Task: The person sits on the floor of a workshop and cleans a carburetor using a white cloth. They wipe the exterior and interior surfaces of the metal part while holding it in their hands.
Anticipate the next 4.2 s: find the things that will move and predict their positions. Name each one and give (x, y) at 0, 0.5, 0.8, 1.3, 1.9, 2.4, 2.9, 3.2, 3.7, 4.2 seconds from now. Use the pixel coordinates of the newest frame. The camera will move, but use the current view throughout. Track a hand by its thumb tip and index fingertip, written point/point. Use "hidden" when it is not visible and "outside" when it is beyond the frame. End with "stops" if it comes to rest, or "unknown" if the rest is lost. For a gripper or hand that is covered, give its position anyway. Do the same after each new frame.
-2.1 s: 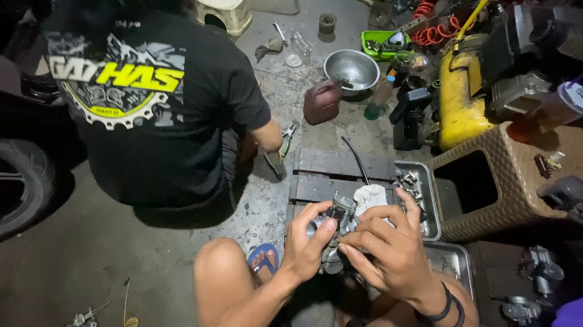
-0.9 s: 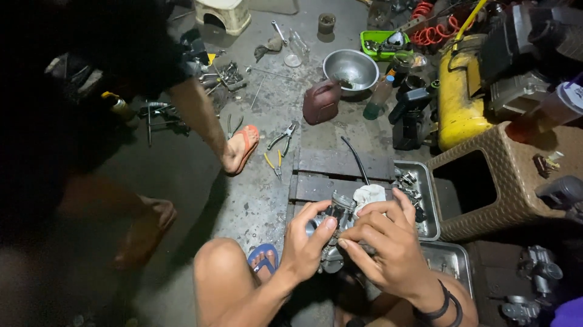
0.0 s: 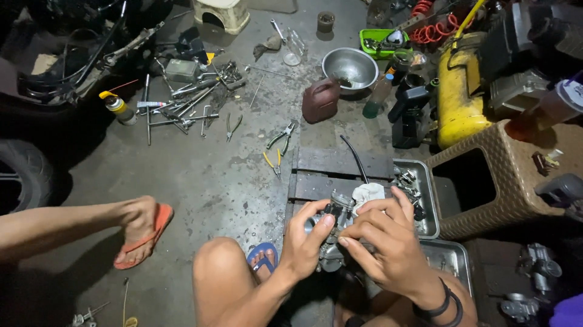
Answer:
silver metal carburetor: (332, 231) (332, 231) (333, 231) (332, 232) (334, 232) (327, 232) (316, 231) (303, 239) (295, 242) (280, 239)
thin brass needle: hidden hidden hidden hidden (362, 219) (374, 213) (357, 239) (368, 237) (366, 238) (362, 236)
left hand: (329, 217)/(334, 203) (330, 218)/(335, 203) (333, 218)/(334, 204) (332, 216)/(330, 200) (324, 209)/(339, 204) (310, 203)/(339, 214) (288, 205)/(328, 201) (273, 210)/(318, 207) (264, 210)/(310, 214) (262, 208)/(306, 212)
right hand: (341, 239)/(346, 239) (343, 243)/(345, 239) (340, 239)/(346, 237) (341, 236)/(346, 236) (369, 219)/(373, 219) (381, 214)/(380, 213) (360, 240)/(366, 239) (371, 236)/(373, 235) stops

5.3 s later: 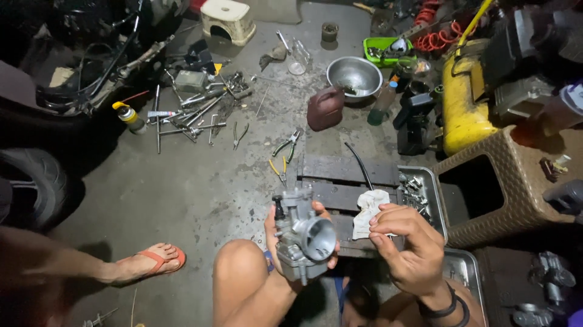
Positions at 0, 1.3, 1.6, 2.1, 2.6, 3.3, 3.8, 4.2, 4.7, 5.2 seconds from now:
silver metal carburetor: (302, 238) (339, 242) (338, 241) (342, 241) (344, 242) (345, 241) (332, 228) (331, 219) (340, 224) (332, 215)
thin brass needle: (369, 234) (362, 206) (359, 205) (359, 205) (362, 206) (359, 205) (368, 203) (376, 192) (376, 189) (385, 189)
left hand: (279, 210)/(324, 211) (318, 212)/(348, 217) (317, 211)/(350, 216) (324, 212)/(349, 213) (326, 213)/(353, 212) (328, 214)/(349, 218) (308, 201)/(344, 205) (312, 195)/(335, 193) (328, 200)/(343, 204) (344, 225)/(326, 195)
right hand: (375, 232)/(374, 230) (375, 208)/(373, 205) (369, 207)/(367, 202) (370, 209)/(368, 203) (374, 207)/(370, 199) (371, 208)/(365, 202) (379, 203)/(371, 198) (384, 195)/(379, 193) (381, 192)/(378, 188) (391, 193)/(387, 187)

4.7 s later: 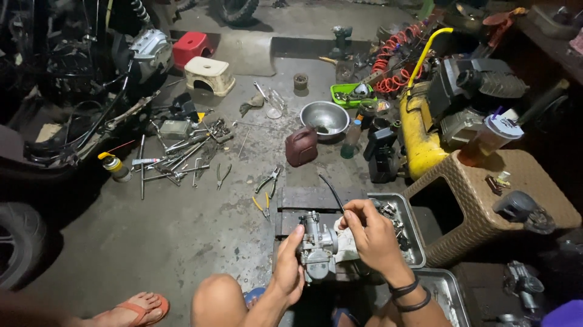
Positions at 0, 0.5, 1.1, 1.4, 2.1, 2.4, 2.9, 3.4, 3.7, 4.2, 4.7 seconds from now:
silver metal carburetor: (316, 248) (309, 240) (293, 246) (292, 251) (294, 258) (296, 257) (298, 257) stops
thin brass needle: (343, 212) (352, 211) (337, 219) (319, 235) (293, 242) (295, 241) (300, 244) (304, 248) stops
left hand: (303, 226)/(318, 229) (319, 248)/(303, 222) (302, 253)/(291, 228) (303, 253)/(293, 232) (290, 273)/(286, 244) (291, 273)/(285, 243) (295, 274)/(289, 243) (295, 276)/(291, 245) stops
right hand: (348, 214)/(346, 211) (358, 214)/(354, 209) (342, 220)/(339, 217) (327, 235)/(325, 233) (297, 242)/(296, 239) (300, 241)/(299, 239) (305, 246)/(304, 243) (307, 247)/(309, 246) stops

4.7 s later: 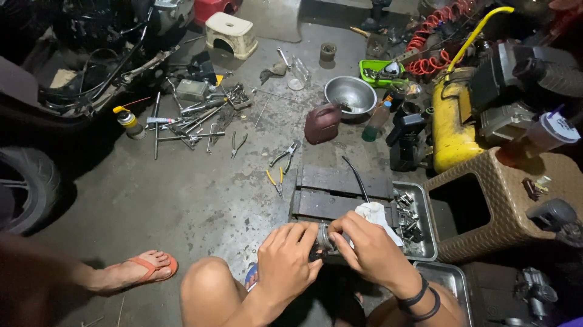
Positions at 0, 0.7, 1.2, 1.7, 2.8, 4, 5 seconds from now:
thin brass needle: (330, 234) (332, 238) (334, 242) (345, 230) (340, 245) stops
left hand: (314, 257)/(316, 229) (322, 254)/(316, 227) (321, 254)/(318, 227) (323, 247)/(317, 225) (329, 247)/(321, 223) (333, 250)/(323, 224) (335, 249)/(325, 225)
right hand: (333, 236)/(334, 234) (336, 241)/(336, 241) (336, 244)/(341, 247) (348, 235)/(350, 233) (344, 245)/(344, 242) stops

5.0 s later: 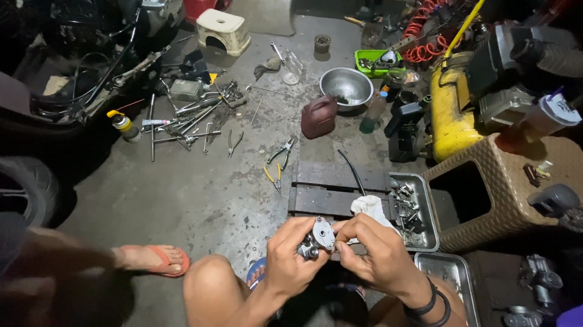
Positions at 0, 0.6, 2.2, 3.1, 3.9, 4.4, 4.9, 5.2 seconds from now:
silver metal carburetor: (317, 240) (318, 240) hidden (352, 204) (352, 213) (346, 217) (336, 218) (329, 224)
thin brass needle: (336, 243) (337, 245) (380, 188) (376, 194) (364, 207) (378, 212) (385, 206) (383, 202)
right hand: (340, 242)/(342, 241) (341, 244)/(343, 243) (388, 185)/(386, 189) (383, 195)/(378, 194) (369, 208)/(369, 206) (384, 216)/(381, 211) (393, 208)/(387, 202) (391, 207)/(387, 196)

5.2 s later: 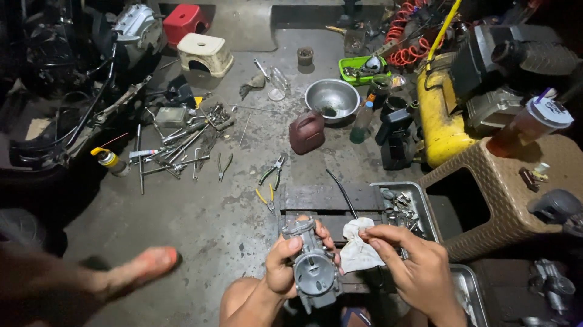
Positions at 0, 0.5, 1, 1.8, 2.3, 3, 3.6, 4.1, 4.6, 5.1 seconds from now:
silver metal carburetor: (312, 265) (326, 282) (326, 287) (325, 287) (329, 287) (329, 289) (329, 289) (328, 292) (321, 291) (326, 291)
thin brass needle: (365, 238) (345, 243) (345, 245) (342, 246) (343, 246) (342, 249) (344, 248) (357, 247) (343, 252) (341, 255)
left hand: (302, 243)/(322, 235) (316, 253)/(339, 255) (316, 259)/(340, 259) (316, 261)/(339, 261) (320, 258)/(341, 257) (319, 260)/(340, 259) (321, 261)/(342, 257) (319, 266)/(343, 268) (310, 264)/(336, 268) (317, 262)/(337, 264)
right hand: (374, 243)/(369, 231) (354, 243)/(350, 241) (355, 241)/(351, 248) (350, 245)/(348, 248) (351, 248)/(350, 251) (349, 250)/(349, 252) (352, 250)/(352, 252) (362, 249)/(360, 247) (349, 249)/(347, 252) (347, 254)/(348, 256)

